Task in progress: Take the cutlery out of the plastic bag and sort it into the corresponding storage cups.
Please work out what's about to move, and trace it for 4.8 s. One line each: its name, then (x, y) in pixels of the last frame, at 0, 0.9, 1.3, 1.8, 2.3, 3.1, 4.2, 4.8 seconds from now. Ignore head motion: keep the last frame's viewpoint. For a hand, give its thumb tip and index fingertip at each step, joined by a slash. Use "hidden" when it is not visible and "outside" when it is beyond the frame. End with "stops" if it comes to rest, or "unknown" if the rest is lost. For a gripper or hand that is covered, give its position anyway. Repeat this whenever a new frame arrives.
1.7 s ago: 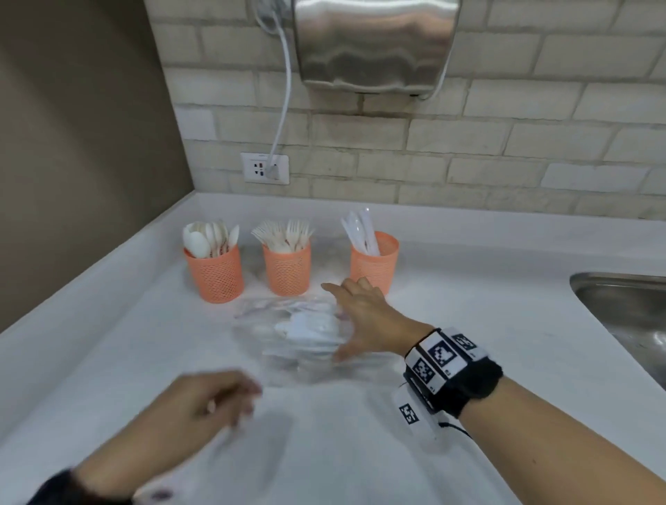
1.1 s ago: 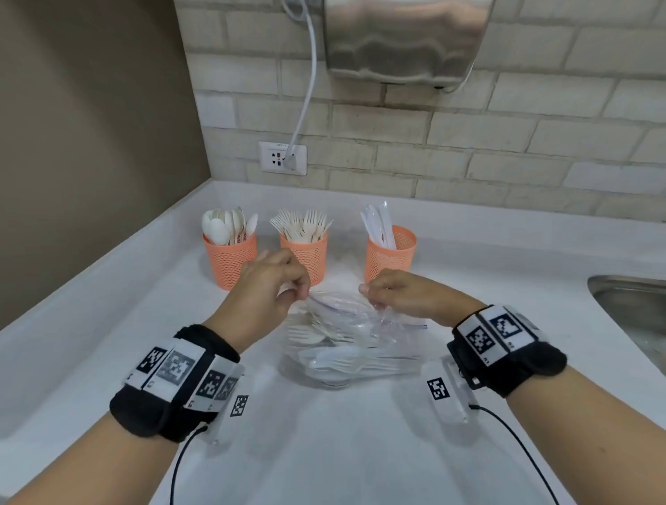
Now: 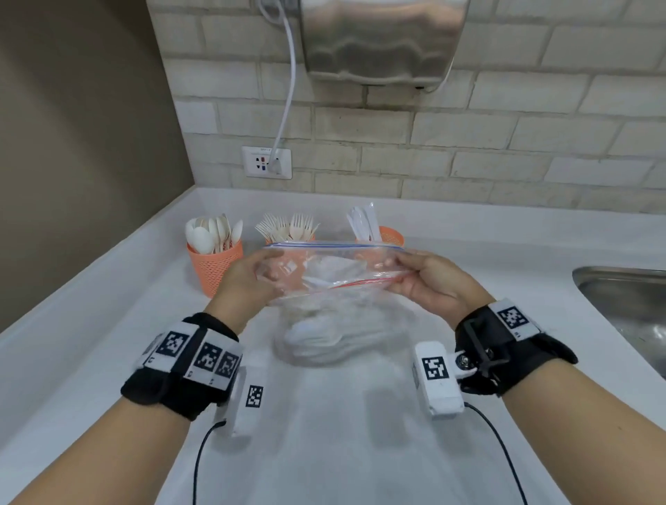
clear zip plastic bag: (338, 304) (326, 305) (318, 312) (323, 311) (324, 313) (315, 327) (334, 317) (334, 317)
bunch of white plastic forks and spoons: hidden (321, 307) (316, 305) (313, 295) (316, 302) (313, 313) (327, 236) (309, 238)
left hand: (277, 291)/(282, 254) (301, 324)/(299, 250) (274, 317)/(284, 275) (284, 326)/(286, 270) (289, 332)/(287, 269) (269, 322)/(286, 301) (345, 263)/(353, 240) (333, 246)/(343, 244)
right hand: (388, 256)/(378, 255) (333, 337)/(334, 302) (329, 324)/(334, 316) (319, 309)/(349, 307) (315, 330)/(331, 304) (325, 338)/(316, 323) (303, 235)/(297, 243) (320, 280)/(318, 244)

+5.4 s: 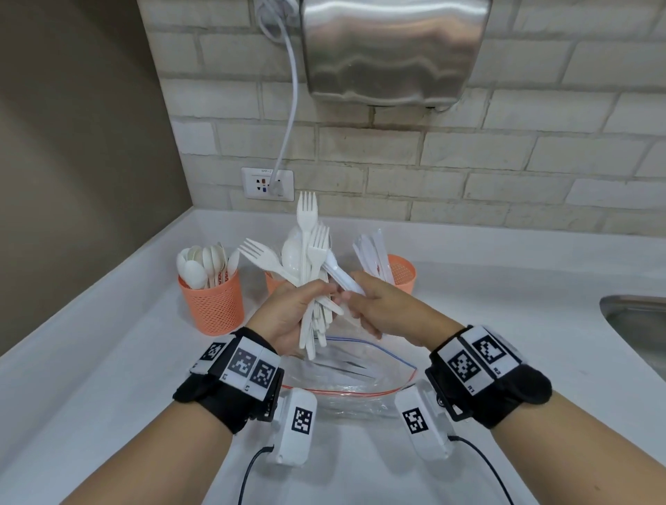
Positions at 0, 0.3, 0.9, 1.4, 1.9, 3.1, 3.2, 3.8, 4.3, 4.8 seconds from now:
bunch of white plastic forks and spoons: (309, 273) (296, 270) (302, 273) (294, 274) (277, 280) (266, 283) (268, 285) (229, 270) (227, 272) (228, 251)
white plastic knives: (343, 277) (372, 217) (370, 256) (370, 256) (370, 256) (370, 256) (370, 256) hidden hidden hidden
few white plastic forks: hidden hidden hidden hidden hidden (305, 280) (305, 280) (315, 181) (284, 254) (281, 257)
left hand: (336, 286)/(339, 283) (322, 272)/(325, 265) (324, 276)/(335, 272) (322, 268)/(331, 269) (307, 289)/(317, 276) (296, 289)/(301, 269) (298, 293)/(304, 278) (261, 269)/(268, 267) (259, 272)/(268, 263) (256, 277)/(261, 255)
right hand: (340, 291)/(339, 299) (382, 246)/(380, 248) (377, 230)/(391, 213) (327, 260)/(326, 254) (286, 261)/(308, 247) (279, 276)/(286, 278) (284, 278)/(284, 285) (307, 189)/(304, 187) (291, 242)/(279, 245) (207, 266)/(233, 264)

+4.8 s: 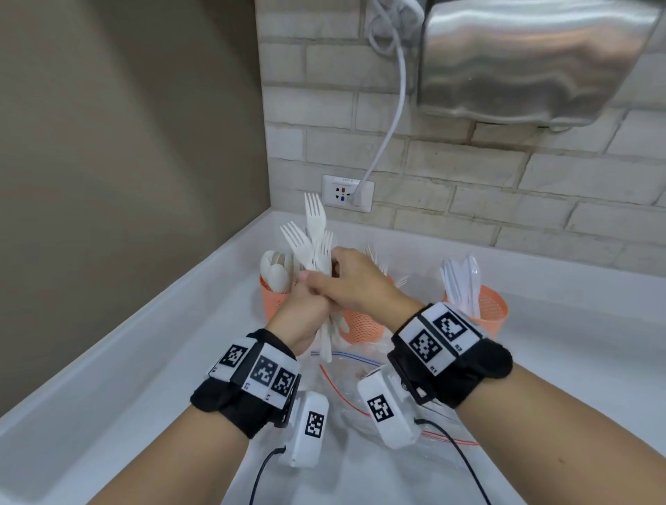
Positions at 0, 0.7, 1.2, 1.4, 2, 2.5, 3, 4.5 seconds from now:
bunch of white plastic forks and spoons: (317, 260) (316, 274) (305, 276) (304, 278) (304, 281) (321, 276) (297, 278) (313, 228)
few white plastic forks: hidden (388, 223) (377, 263) (374, 263) (370, 270) (365, 277) (365, 277) hidden
white plastic fork: hidden hidden hidden hidden hidden (379, 207) (363, 271) hidden
left hand: (341, 290)/(346, 268) (333, 272)/(332, 279) (319, 270)/(337, 268) (319, 268)/(335, 270) (336, 290)/(325, 289) (341, 274)/(351, 280) (318, 271)/(319, 285) (306, 264)/(285, 234)
right hand: (298, 274)/(320, 274) (380, 220)/(372, 216) (372, 238)/(381, 223) (369, 244)/(372, 242) (317, 255)/(311, 259) (407, 185)/(403, 184) (398, 265)/(385, 266) (303, 233)/(308, 225)

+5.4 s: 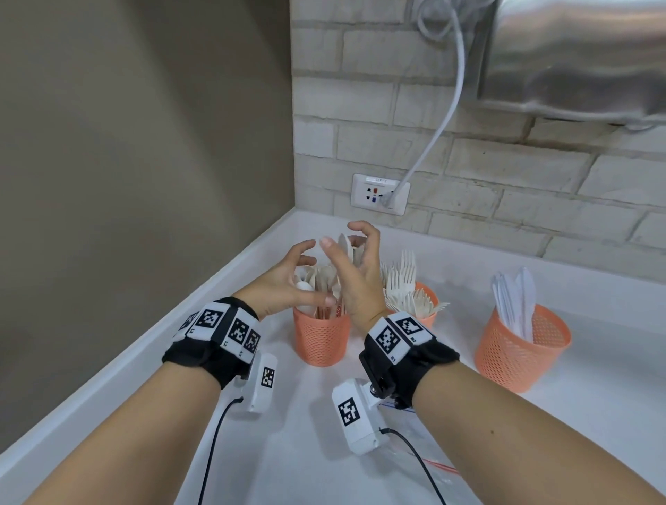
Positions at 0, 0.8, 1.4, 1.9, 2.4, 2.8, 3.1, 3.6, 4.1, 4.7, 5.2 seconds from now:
clear zip plastic bag: (421, 450) (421, 450) (421, 450) (443, 433) (443, 447) (453, 458) (463, 457) (483, 468) (480, 450) (525, 493) (525, 493)
bunch of white plastic forks and spoons: (335, 273) (315, 285) (321, 290) (326, 293) stops
bunch of mixed white plastic cutlery: hidden hidden hidden (439, 423) (430, 442) (469, 421) (481, 432) (525, 382) (610, 363) (513, 376) (484, 361)
left hand: (336, 302)/(321, 244) (334, 312)/(318, 253) (397, 291)/(387, 293) (398, 439)/(412, 351) (407, 472)/(410, 359) (372, 442)/(380, 437) (376, 406)/(379, 414) (427, 405)/(441, 358) (474, 499)/(455, 446) (548, 403)/(550, 369) (523, 367)/(539, 369)
right hand: (324, 243)/(345, 226) (329, 237)/(324, 243) (407, 261)/(405, 273) (470, 478)/(459, 405) (454, 484)/(451, 439) (470, 471)/(445, 426) (475, 466)/(454, 422) (490, 427)/(484, 390) (574, 323)/(571, 332) (502, 328)/(466, 336) (504, 337)/(505, 356)

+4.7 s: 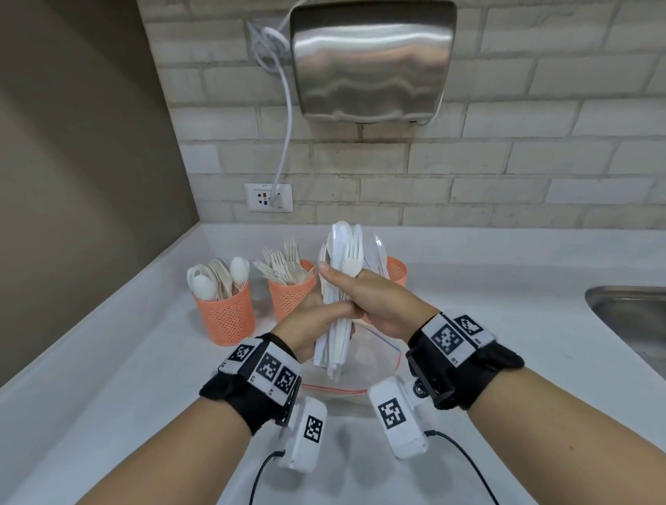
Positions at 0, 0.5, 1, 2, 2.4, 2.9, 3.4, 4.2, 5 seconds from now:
bunch of mixed white plastic cutlery: (339, 297) (324, 293) (321, 295) (319, 295) (314, 292) (310, 291) (309, 285) (302, 278) (302, 278)
white plastic knives: hidden hidden (351, 270) (349, 263) (359, 258) (406, 190) (368, 252) stops
left hand: (363, 308)/(366, 288) (346, 289)/(355, 289) (344, 294)/(347, 292) (335, 299)/(348, 292) (335, 296)/(343, 290) (333, 278)/(329, 287) (331, 275)/(327, 277) (318, 264)/(321, 263) (321, 283)/(326, 273)
right hand: (317, 264)/(309, 279) (335, 275)/(338, 286) (334, 264)/(340, 276) (344, 263)/(348, 269) (354, 252)/(351, 259) (397, 190)/(399, 185) (366, 231)/(379, 210) (327, 277)/(319, 280) (321, 294)/(303, 274)

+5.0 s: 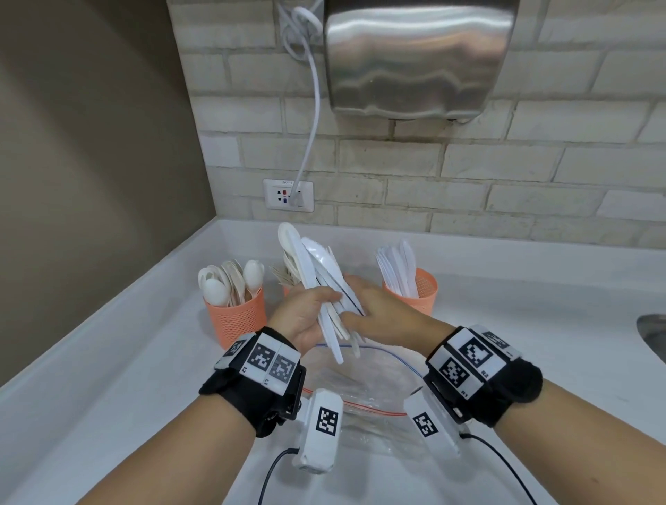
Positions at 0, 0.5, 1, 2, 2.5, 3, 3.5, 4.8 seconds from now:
bunch of mixed white plastic cutlery: (321, 289) (325, 290) (329, 290) (324, 282) (319, 273) (317, 262) (321, 270) (325, 303)
white plastic knives: (335, 276) (339, 275) (348, 262) (400, 269) stops
white plastic knives: hidden hidden hidden hidden (337, 304) (335, 261) (417, 178) (400, 269)
left hand: (341, 296)/(348, 285) (347, 289)/(351, 278) (356, 285)/(363, 288) (338, 258)/(342, 267) (322, 256)/(339, 257) (341, 266)/(346, 254) (338, 253)/(341, 258) (353, 299)/(350, 299)
right hand: (342, 311)/(323, 286) (340, 296)/(322, 281) (350, 286)/(341, 288) (386, 242)/(400, 211) (319, 294)/(327, 283) (340, 276)/(341, 273) (412, 202)/(415, 206) (407, 191)/(394, 199)

